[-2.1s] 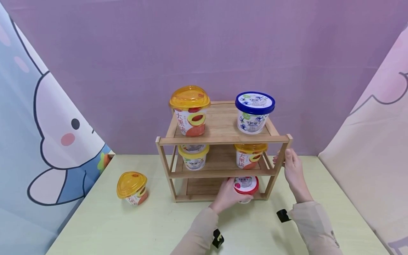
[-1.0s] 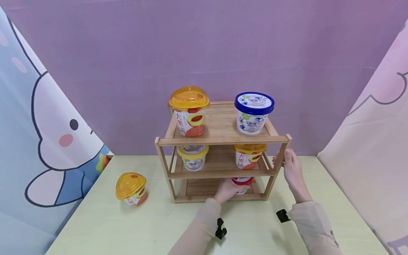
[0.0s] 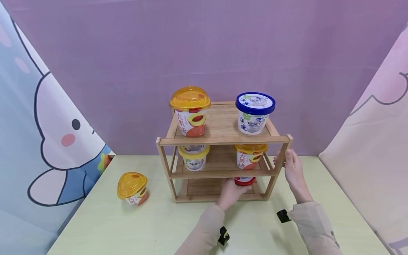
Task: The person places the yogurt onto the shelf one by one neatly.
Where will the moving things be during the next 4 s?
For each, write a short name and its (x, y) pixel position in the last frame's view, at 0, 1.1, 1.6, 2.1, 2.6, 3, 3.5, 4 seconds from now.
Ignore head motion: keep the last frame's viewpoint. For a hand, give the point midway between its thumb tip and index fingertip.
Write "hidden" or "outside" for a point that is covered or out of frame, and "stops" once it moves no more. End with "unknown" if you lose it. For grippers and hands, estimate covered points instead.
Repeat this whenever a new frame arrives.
left hand: (245, 177) (238, 195) (217, 197) (190, 197) (165, 193) (151, 190) (140, 188) (136, 186)

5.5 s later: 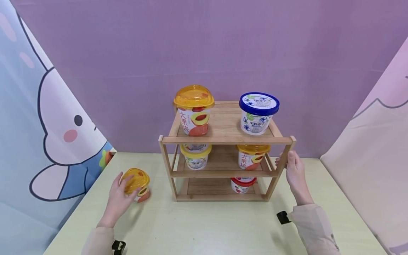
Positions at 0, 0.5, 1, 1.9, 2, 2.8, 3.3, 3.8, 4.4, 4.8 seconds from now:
peach yogurt cup with orange lid: (136, 185) (137, 185) (138, 185) (139, 188) (140, 189) (145, 196) (152, 200) (163, 203) (185, 202) (191, 199)
left hand: (135, 183) (137, 181) (137, 182) (138, 185) (139, 186) (145, 195) (154, 202) (167, 207) (187, 207) (193, 204)

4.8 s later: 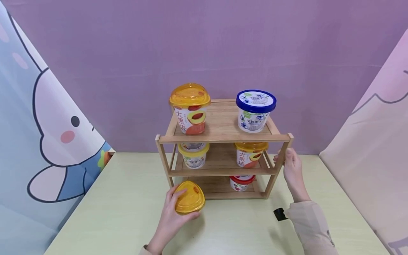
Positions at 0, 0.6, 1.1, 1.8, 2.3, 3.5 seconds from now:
peach yogurt cup with orange lid: (189, 198) (194, 194) (196, 191) (197, 188) (196, 186) (194, 184)
left hand: (192, 203) (197, 195) (198, 189) (196, 180) (195, 177) (191, 175)

